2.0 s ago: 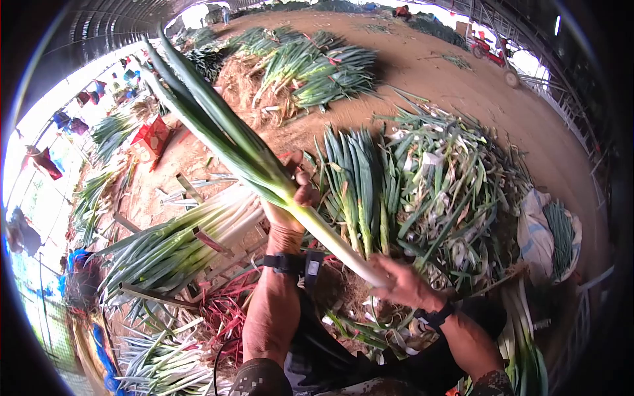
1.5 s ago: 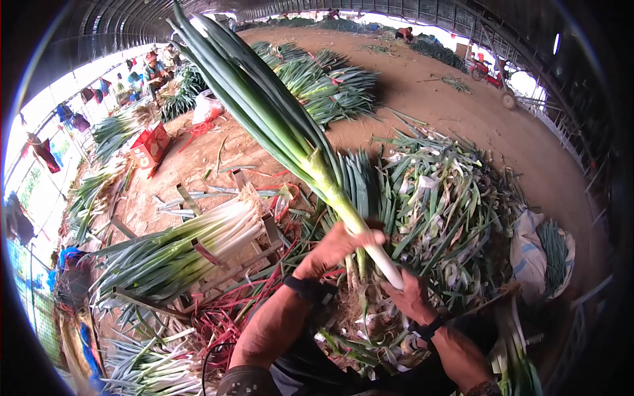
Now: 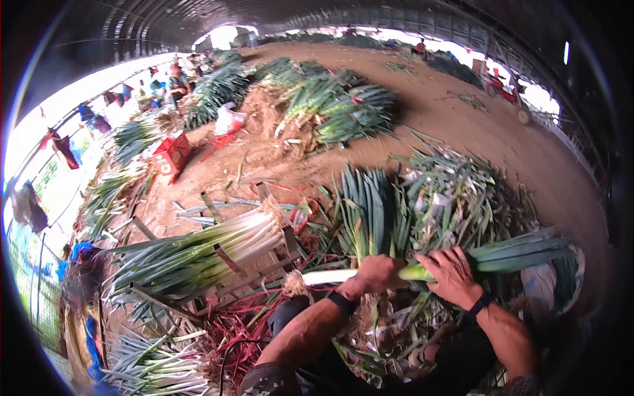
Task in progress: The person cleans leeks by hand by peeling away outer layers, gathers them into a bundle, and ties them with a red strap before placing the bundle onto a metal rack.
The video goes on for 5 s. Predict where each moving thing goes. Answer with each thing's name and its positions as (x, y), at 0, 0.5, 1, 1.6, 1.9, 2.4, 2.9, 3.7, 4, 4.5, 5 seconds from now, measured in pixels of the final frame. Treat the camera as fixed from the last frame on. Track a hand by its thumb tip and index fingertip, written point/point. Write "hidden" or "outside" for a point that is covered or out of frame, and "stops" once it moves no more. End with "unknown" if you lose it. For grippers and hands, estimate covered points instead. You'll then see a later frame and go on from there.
peeled leek with white stalk: (416, 271) (500, 289) (558, 354) (533, 377) (533, 376) (535, 371) (545, 372) (545, 372) (548, 370) hidden outside
left hand: (402, 285)/(396, 269) (364, 244)/(357, 230) (408, 261)/(402, 251) (410, 280)/(404, 271) (410, 282)/(406, 275) (406, 291)/(402, 284) (421, 290)/(418, 284) (421, 294)/(418, 287) (413, 293)/(410, 287) (419, 294)/(415, 288) (423, 299)/(421, 292)
right hand: (433, 284)/(423, 257) (496, 303)/(499, 279) (547, 367)/(557, 350) outside/(529, 378) outside/(529, 374) outside/(531, 371) outside/(521, 395) outside/(523, 392) (530, 387)/(542, 373) unknown

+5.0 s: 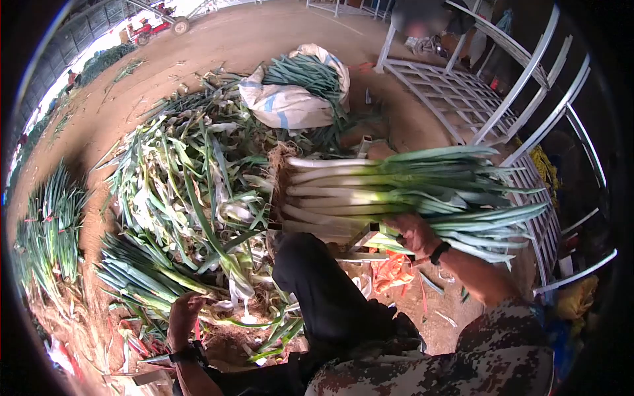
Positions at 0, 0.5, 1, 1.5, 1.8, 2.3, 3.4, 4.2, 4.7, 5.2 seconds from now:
peeled leek with white stalk: (394, 222) (398, 221) (392, 213) (399, 201) (393, 177) (384, 179) hidden hidden hidden hidden
unpeeled leek with muddy roots: hidden hidden hidden hidden hidden hidden (128, 305) (151, 267) (125, 252) (50, 278)
left hand: (203, 301)/(198, 295) (204, 306)/(200, 301) (203, 308)/(200, 304) (202, 303)/(197, 299) (204, 305)/(200, 299) (202, 310)/(196, 305) (175, 345)/(176, 343) (219, 290)/(207, 296) (194, 281)/(186, 280) (133, 311)/(130, 294)
right hand: (398, 237)/(385, 218) (405, 240)/(391, 217) (398, 235)/(388, 209) (417, 212)/(398, 193) (391, 189)/(386, 165) (385, 187)/(383, 172) (125, 244)/(121, 240) (146, 230)/(148, 236) (145, 238)/(142, 240) (137, 248)/(135, 249)

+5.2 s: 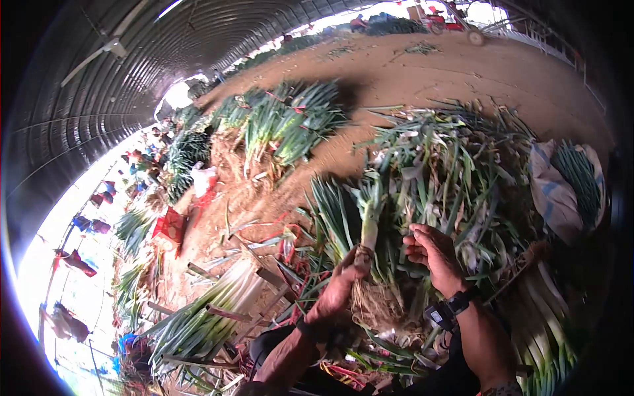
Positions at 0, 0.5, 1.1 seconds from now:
unpeeled leek with muddy roots: (371, 210) (378, 264) (376, 235)
left hand: (367, 268)/(371, 251) (345, 366)/(354, 314) (352, 279)/(357, 273)
right hand: (419, 233)/(411, 228) (390, 243)/(384, 238) (384, 242)/(380, 236)

